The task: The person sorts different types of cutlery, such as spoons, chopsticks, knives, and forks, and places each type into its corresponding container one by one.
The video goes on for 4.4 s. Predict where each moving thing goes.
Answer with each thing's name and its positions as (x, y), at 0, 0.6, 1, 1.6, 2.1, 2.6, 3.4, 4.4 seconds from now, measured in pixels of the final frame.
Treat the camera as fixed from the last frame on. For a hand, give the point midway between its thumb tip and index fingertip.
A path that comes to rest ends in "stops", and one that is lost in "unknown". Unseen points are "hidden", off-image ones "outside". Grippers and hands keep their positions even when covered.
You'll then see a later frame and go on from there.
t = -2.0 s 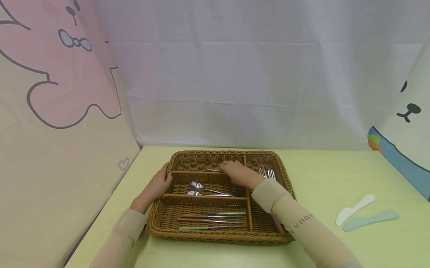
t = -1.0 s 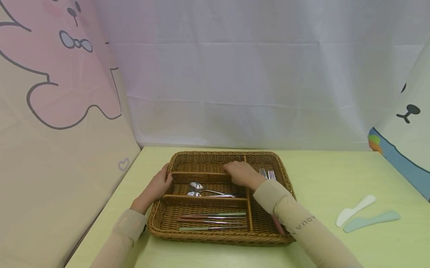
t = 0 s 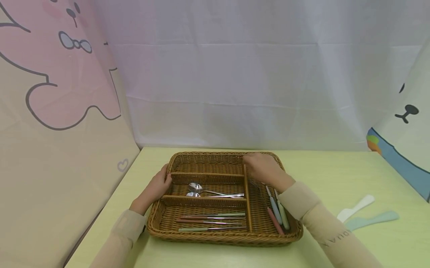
white plastic knife: (355, 208) (355, 208) (355, 208) (355, 208) (355, 208) (355, 208) (342, 204) (340, 196)
right hand: (246, 165) (272, 167) (290, 173) (319, 186) (339, 197) (348, 202) (348, 204) (347, 199)

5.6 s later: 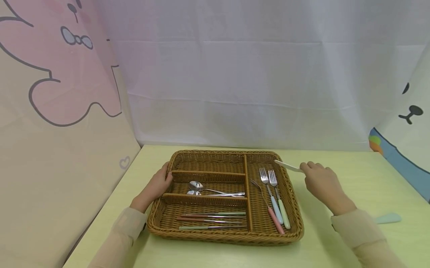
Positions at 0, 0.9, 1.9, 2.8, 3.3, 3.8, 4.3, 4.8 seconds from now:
white plastic knife: (296, 169) (251, 159) (218, 161) (213, 168) (216, 171) stops
right hand: (305, 173) (257, 161) (223, 163) (218, 174) (223, 176) (222, 173) (227, 168) (252, 164)

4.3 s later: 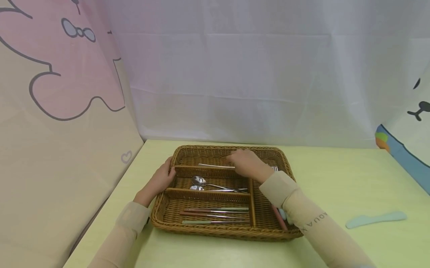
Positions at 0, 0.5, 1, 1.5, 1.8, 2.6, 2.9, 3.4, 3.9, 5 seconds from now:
mint green plastic knife: (376, 219) (376, 219) (376, 219) (376, 219) (376, 219) (376, 219) (369, 219) (364, 215) (362, 208) (326, 183)
right hand: (230, 164) (255, 160) (285, 165) (320, 182) (342, 195) (371, 218) (372, 219) (371, 217) (371, 212) (337, 187)

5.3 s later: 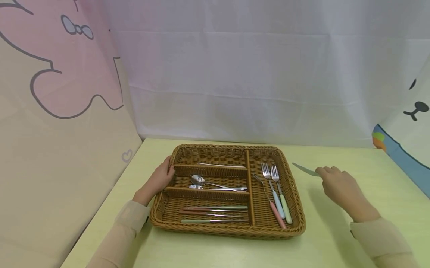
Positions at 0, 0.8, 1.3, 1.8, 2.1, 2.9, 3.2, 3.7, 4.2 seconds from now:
mint green plastic knife: (315, 173) (269, 160) (248, 158) (235, 155) (228, 158) (218, 159) (221, 159) (217, 164) hidden
right hand: (321, 177) (274, 163) (252, 158) (239, 156) (232, 162) (223, 169) (224, 171) (224, 169) (227, 163)

